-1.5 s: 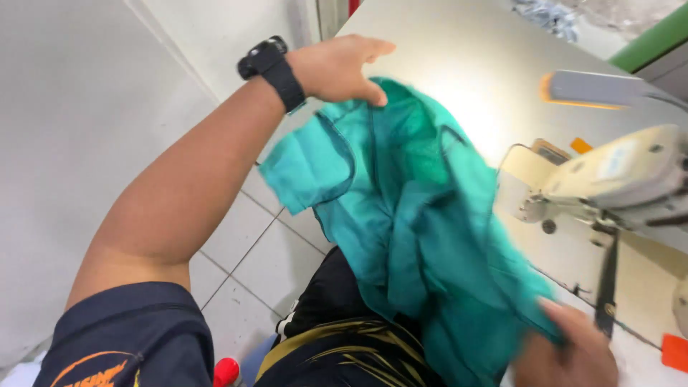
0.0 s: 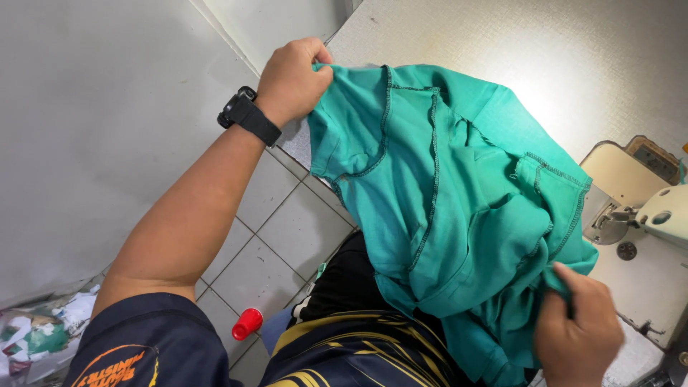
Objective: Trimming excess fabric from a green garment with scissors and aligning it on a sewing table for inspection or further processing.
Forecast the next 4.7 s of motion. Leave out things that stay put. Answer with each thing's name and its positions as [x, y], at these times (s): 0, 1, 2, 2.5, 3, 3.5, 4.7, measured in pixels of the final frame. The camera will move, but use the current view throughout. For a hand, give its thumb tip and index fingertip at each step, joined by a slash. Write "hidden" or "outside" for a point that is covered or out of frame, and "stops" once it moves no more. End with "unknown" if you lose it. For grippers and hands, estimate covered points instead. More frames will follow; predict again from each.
green garment: [451, 204] [473, 178] [475, 200] [452, 199] [463, 187] [537, 236] [466, 217]
left hand: [321, 72]/[325, 64] [531, 325]/[519, 314] [534, 361]/[521, 350] [436, 215]/[424, 220] [530, 262]/[505, 255] [459, 254]/[454, 231] [575, 245]/[559, 240]
right hand: [558, 286]/[558, 264] [553, 346]/[534, 306] [536, 261]/[528, 276] [525, 240]/[531, 248] [515, 275]/[500, 259] [622, 323]/[627, 311] [545, 260]/[538, 258]

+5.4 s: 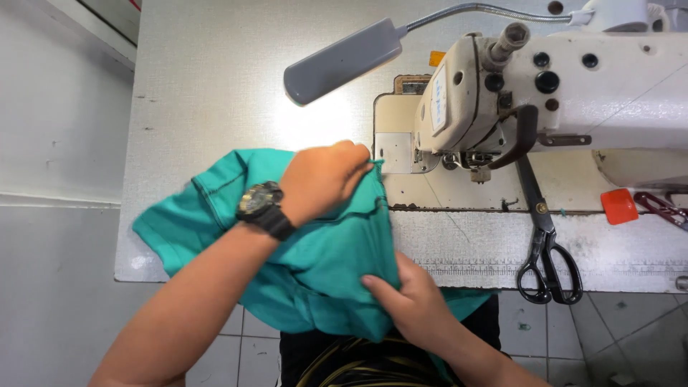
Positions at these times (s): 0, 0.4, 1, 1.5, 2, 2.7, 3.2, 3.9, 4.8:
green garment: [306, 242] [341, 249] [354, 250] [352, 255] [355, 255] [359, 256] [363, 256] [370, 247] [350, 247]
left hand: [371, 170]/[357, 170] [417, 192]/[402, 195] [411, 196]/[410, 195] [405, 231]/[395, 231] [420, 198]/[406, 204] [420, 207]/[416, 200] [422, 201]/[428, 190] [356, 213]/[322, 210] [420, 190]/[410, 195]
right hand: [368, 278]/[363, 260] [455, 253]/[454, 235] [425, 233]/[430, 224] [403, 312]/[416, 322] [435, 255]/[436, 228] [435, 229]/[435, 210] [445, 228]/[447, 211] [438, 230]/[443, 209] [434, 223]/[438, 204]

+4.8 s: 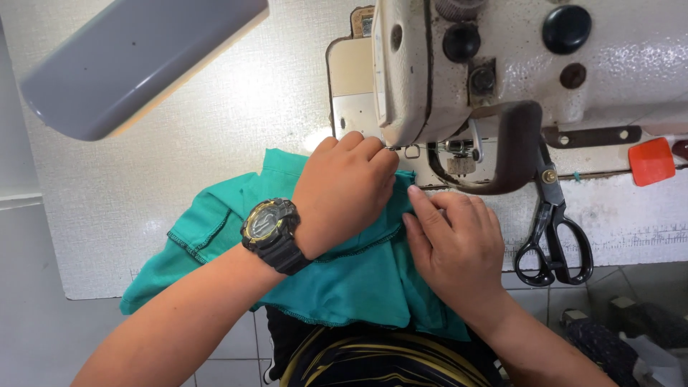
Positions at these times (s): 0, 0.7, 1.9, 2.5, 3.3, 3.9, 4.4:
green garment: [306, 253] [308, 248] [294, 234] [291, 233] [291, 219] stops
left hand: [390, 170]/[378, 177] [393, 167]/[379, 171] [392, 204]/[394, 161] [393, 200]/[391, 157] [391, 178]/[389, 136] stops
right hand: [408, 213]/[412, 189] [404, 206]/[409, 179] [401, 181]/[401, 152] [400, 181]/[398, 144] [405, 162]/[403, 124] [406, 158]/[402, 119] [404, 153]/[399, 111]

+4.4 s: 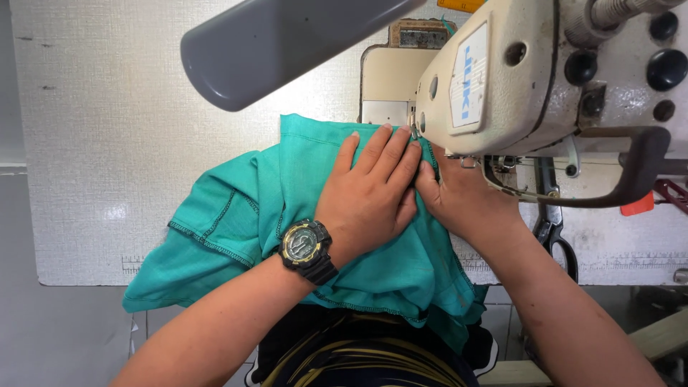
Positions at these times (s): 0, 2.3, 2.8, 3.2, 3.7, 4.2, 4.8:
left hand: [414, 187]/[419, 145] [416, 192]/[426, 146] [405, 218]/[399, 168] [367, 224]/[357, 152] [378, 216]/[371, 155] [407, 233]/[390, 233] [428, 236]/[422, 244]
right hand: [425, 164]/[423, 124] [676, 235]/[670, 247] [443, 205]/[450, 183] [433, 205]/[439, 208] [437, 241]/[445, 249] [398, 326]/[397, 322] [433, 222]/[429, 201]

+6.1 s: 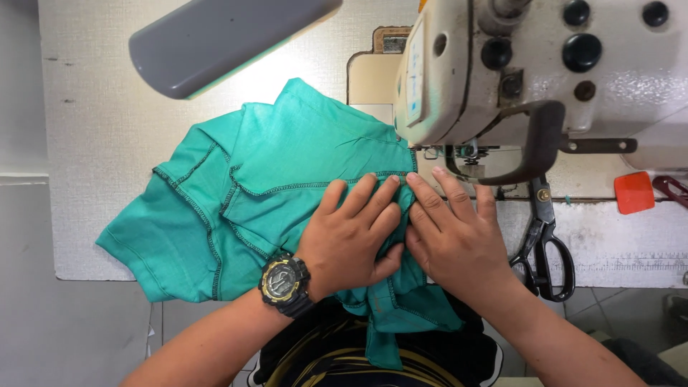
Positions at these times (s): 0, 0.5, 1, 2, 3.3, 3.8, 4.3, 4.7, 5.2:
green garment: [279, 204] [274, 203] [269, 195] [263, 183] [246, 170] [245, 171] [246, 170] [247, 171] [254, 164]
dark red thread snips: [672, 189] [672, 189] [672, 189] [672, 189] [685, 196] stops
left hand: [401, 242]/[392, 210] [399, 235]/[389, 206] [396, 220]/[385, 184] [369, 213]/[362, 179] [409, 209]/[407, 201] [410, 205]/[408, 195] [415, 211]/[413, 203] [429, 202]/[419, 199] [363, 296]/[345, 301]
right hand: [407, 220]/[415, 209] [404, 211]/[413, 203] [409, 193]/[408, 176] [403, 202]/[409, 173] outside/[687, 227] unknown

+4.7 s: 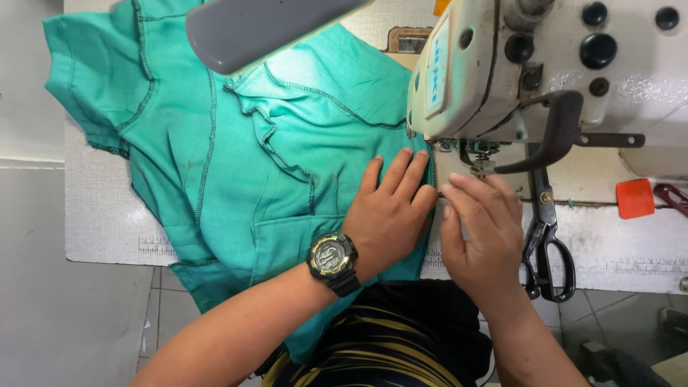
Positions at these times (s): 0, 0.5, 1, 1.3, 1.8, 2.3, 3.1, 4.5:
green garment: [258, 161] [267, 154] [266, 158] [267, 160] [266, 159] [280, 161] [275, 160] [261, 154]
left hand: [432, 198]/[423, 195] [367, 284]/[349, 288] [341, 228]/[311, 190] [302, 197]/[256, 132] [418, 288]/[391, 267] [366, 246]/[358, 251] [416, 280]/[410, 265] [398, 178]/[401, 129]
right hand: [448, 203]/[443, 186] [395, 284]/[392, 259] [402, 294]/[409, 278] [383, 316]/[376, 315] [401, 327]/[409, 314] [374, 241]/[362, 209] [420, 269]/[416, 248] [433, 202]/[431, 209]

